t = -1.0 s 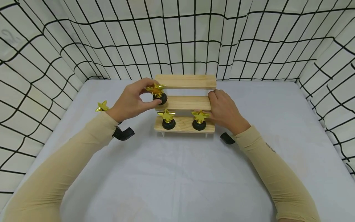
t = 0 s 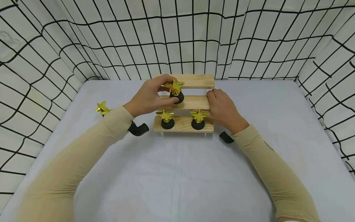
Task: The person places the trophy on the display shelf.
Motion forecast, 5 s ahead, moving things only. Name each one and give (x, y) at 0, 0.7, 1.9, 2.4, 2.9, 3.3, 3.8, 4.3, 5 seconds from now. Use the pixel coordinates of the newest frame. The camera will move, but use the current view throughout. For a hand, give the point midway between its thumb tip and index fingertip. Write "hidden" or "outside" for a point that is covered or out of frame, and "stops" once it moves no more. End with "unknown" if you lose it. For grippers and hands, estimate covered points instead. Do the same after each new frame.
gold star trophy with black base: (176, 92) (188, 93) (200, 95) stops
left hand: (171, 93) (184, 95) (195, 96) (198, 96) (198, 95) (197, 95) (187, 91) (167, 85) (134, 79)

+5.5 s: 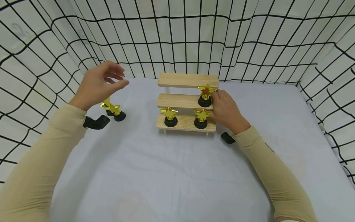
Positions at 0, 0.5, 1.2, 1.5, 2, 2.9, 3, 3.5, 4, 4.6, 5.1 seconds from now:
left hand: (120, 79) (109, 81) (102, 89) (100, 92) (101, 96) (101, 100) (101, 101) (102, 105) (104, 107) stops

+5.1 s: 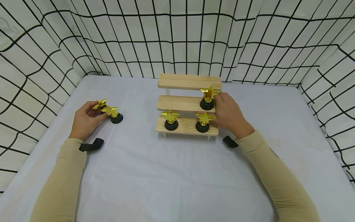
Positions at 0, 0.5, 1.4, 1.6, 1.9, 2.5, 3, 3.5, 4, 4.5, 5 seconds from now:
gold star trophy with black base: (103, 109) (102, 108) (100, 105) (98, 104) (95, 102) (88, 98) (85, 92) (88, 89) (90, 88) (97, 87) (105, 87)
left hand: (100, 109) (99, 109) (96, 105) (94, 105) (91, 103) (84, 98) (82, 93) (83, 90) (87, 89) (92, 88) (101, 88)

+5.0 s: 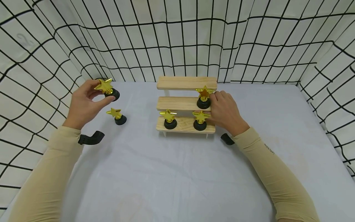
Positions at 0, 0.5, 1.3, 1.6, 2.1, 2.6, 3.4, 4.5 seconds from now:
gold star trophy with black base: (108, 90) (119, 90) (137, 91) (144, 92) (153, 92) (159, 94) (164, 97) (166, 97)
left hand: (105, 92) (115, 93) (132, 93) (139, 94) (148, 94) (155, 95) (160, 99) (160, 98)

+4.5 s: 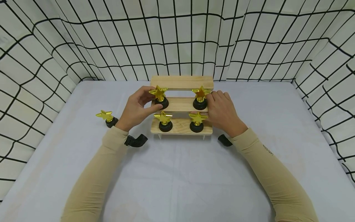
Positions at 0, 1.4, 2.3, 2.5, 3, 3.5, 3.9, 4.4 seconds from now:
left hand: (153, 99) (156, 98) (156, 98) (156, 99) (148, 99) (127, 95) (114, 96) (101, 100)

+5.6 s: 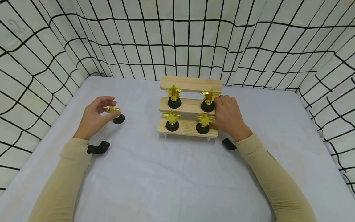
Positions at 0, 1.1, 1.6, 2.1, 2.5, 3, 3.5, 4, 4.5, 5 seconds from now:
gold star trophy with black base: (116, 115) (116, 114) (116, 114) (116, 114) (117, 114) (117, 114) (115, 113) (112, 109) (116, 106) (122, 101)
left hand: (112, 106) (113, 114) (113, 116) (113, 116) (113, 116) (113, 115) (110, 113) (107, 109) (112, 107) (118, 102)

